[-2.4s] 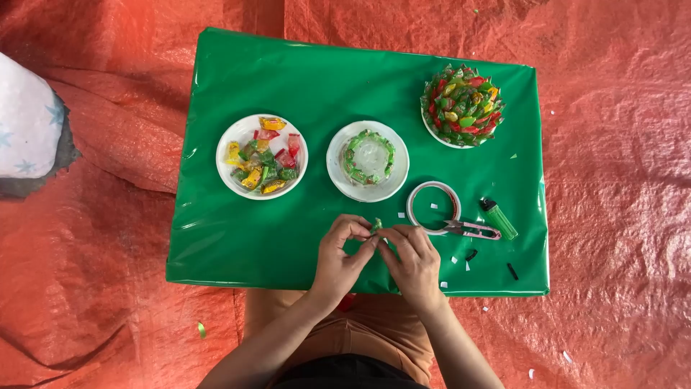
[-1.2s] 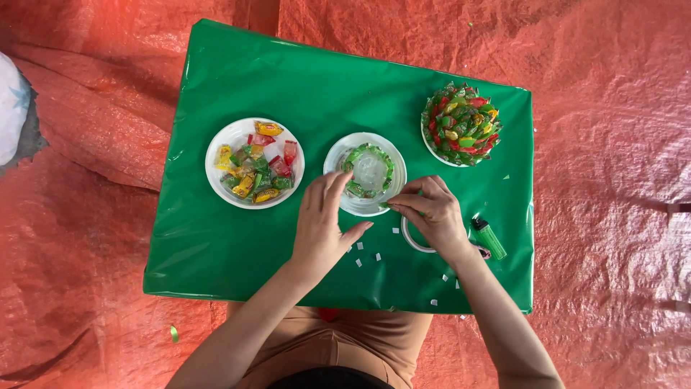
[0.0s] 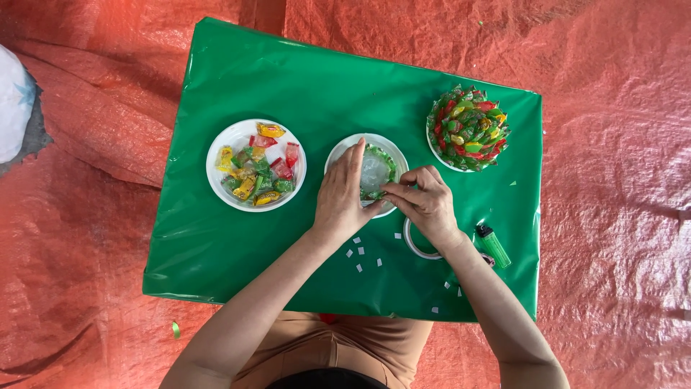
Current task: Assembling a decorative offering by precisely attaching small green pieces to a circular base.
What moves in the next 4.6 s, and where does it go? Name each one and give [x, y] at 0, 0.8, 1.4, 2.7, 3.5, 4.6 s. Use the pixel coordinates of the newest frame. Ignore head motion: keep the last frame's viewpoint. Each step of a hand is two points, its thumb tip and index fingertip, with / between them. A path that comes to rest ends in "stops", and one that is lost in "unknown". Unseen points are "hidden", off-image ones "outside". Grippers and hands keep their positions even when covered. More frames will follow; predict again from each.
round clear base ringed with green candies, on a white plate: [371, 173] [372, 174] [372, 174] [363, 196] [365, 190] [370, 189]
left hand: [383, 202]/[363, 137] [377, 206]/[362, 135] [379, 208]/[361, 134] [331, 225]/[321, 190] [344, 214]/[344, 178] [344, 207]/[344, 173]
right hand: [386, 194]/[385, 185] [382, 205]/[394, 155] [380, 207]/[396, 155] [412, 214]/[408, 201] [390, 178]/[386, 176] [411, 185]/[402, 182]

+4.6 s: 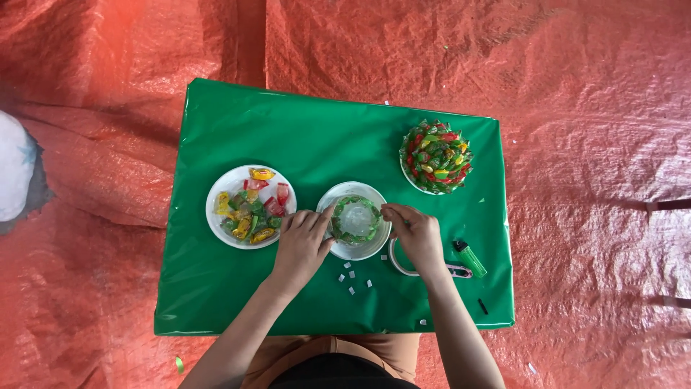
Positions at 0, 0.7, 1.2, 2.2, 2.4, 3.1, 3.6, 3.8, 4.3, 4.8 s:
left hand: [334, 237]/[331, 207] [323, 230]/[331, 202] [327, 237]/[326, 194] [324, 223]/[330, 195] [327, 221]/[331, 195] [325, 223]/[334, 203] [329, 220]/[333, 208] [334, 218]/[337, 209] [333, 232]/[332, 204] [332, 218]/[336, 205]
right hand: [390, 213]/[383, 211] [382, 221]/[381, 215] [386, 225]/[386, 220] [386, 230]/[388, 213] [386, 230]/[387, 214] [364, 228]/[369, 218] [341, 226]/[345, 224] [341, 226]/[345, 223] [395, 216]/[391, 204] [388, 217]/[383, 208]

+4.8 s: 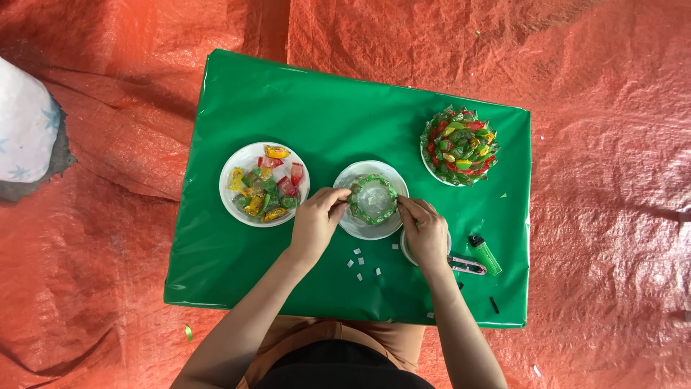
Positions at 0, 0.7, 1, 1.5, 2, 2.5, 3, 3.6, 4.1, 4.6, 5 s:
left hand: [344, 203]/[349, 190] [348, 197]/[353, 192] [350, 197]/[355, 194] [346, 197]/[347, 178] [392, 245]/[358, 165] [380, 233]/[364, 166] [387, 244]/[357, 162] [369, 235]/[353, 176] [389, 245]/[357, 177] [384, 232]/[365, 172] [382, 240]/[365, 173]
right hand: [402, 206]/[397, 197] [401, 206]/[397, 198] [399, 207]/[396, 198] [416, 201]/[409, 188] [400, 185]/[377, 163] [386, 195]/[376, 170] [407, 197]/[390, 170] [409, 207]/[402, 181] [374, 246]/[392, 178] [373, 231]/[393, 181] [371, 240]/[396, 181]

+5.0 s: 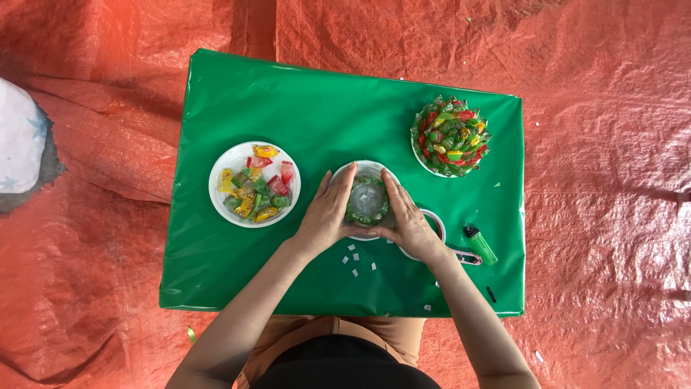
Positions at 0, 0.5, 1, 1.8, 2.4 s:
right hand: [365, 234]/[387, 174] [375, 226]/[389, 183] [372, 228]/[400, 179] [371, 228]/[391, 189] [374, 190]/[373, 177]

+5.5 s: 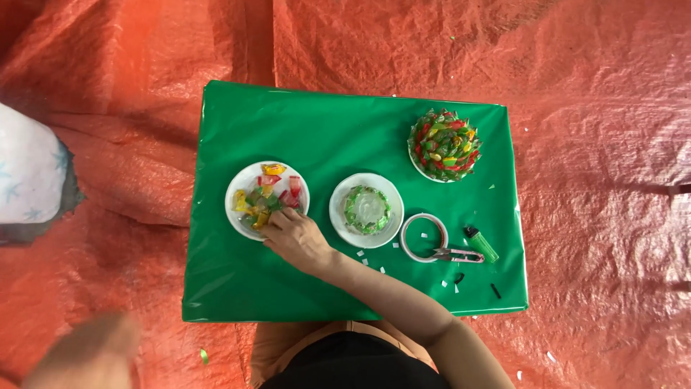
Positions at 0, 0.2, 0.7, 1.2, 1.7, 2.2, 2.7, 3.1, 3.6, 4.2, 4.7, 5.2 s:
pink-handled thread snips: [457, 255] [457, 255] [457, 255] [457, 255] [457, 255] [457, 255] [457, 255] [457, 255] [457, 255] [457, 255] [471, 249] [462, 247]
green wrapped candy: hidden hidden hidden hidden hidden hidden hidden [265, 192] [253, 189] [345, 265] [352, 273] [356, 274]
short light green ribbon strip: hidden hidden [313, 231] [294, 242] stops
left hand: [138, 348]/[135, 321] [187, 244]/[181, 226] [239, 215]/[232, 190] [280, 187]/[272, 180] [254, 181]/[255, 174] [258, 201]/[262, 180] [260, 194]/[262, 182] [253, 189]/[255, 180] [255, 197]/[253, 180] [339, 273]/[353, 254] [357, 261]/[356, 245] [359, 260]/[357, 247]
right hand: [265, 241]/[266, 232] [268, 243]/[272, 238] [310, 221]/[304, 216] [296, 252]/[293, 245] [330, 273]/[326, 268] [322, 281]/[317, 274] [321, 282]/[315, 276] [319, 249]/[312, 239] [308, 277]/[301, 271] [454, 266]/[458, 239] [470, 251]/[469, 242] [447, 241]/[454, 242]

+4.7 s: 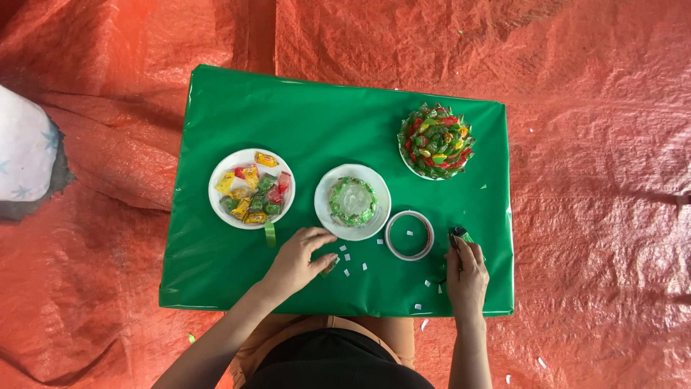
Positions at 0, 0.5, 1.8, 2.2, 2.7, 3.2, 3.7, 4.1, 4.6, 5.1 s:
roll of white tape: [409, 236] [409, 236] [359, 250] [347, 242] [328, 226] [336, 230] [346, 233] [360, 238] [401, 257] [405, 253]
pink-handled thread snips: [453, 246] [443, 245] [416, 254] [397, 253] [377, 251] [377, 253] [390, 258] [400, 267] [443, 264] [430, 254]
left hand: [335, 254]/[336, 238] [336, 253]/[335, 240] [345, 252]/[353, 230] [355, 278]/[340, 254] [332, 261]/[330, 241] [343, 262]/[344, 244] [354, 265]/[355, 249] [363, 273]/[366, 256] [408, 284]/[413, 276] [411, 251]/[409, 232]
right hand: [452, 249]/[452, 240] [430, 238]/[437, 239] [386, 271]/[392, 225] [363, 266]/[370, 236] [372, 256]/[364, 232] [361, 257]/[364, 239] [372, 259]/[375, 247] [386, 269]/[389, 257] [431, 266]/[437, 255] [417, 250]/[422, 242]

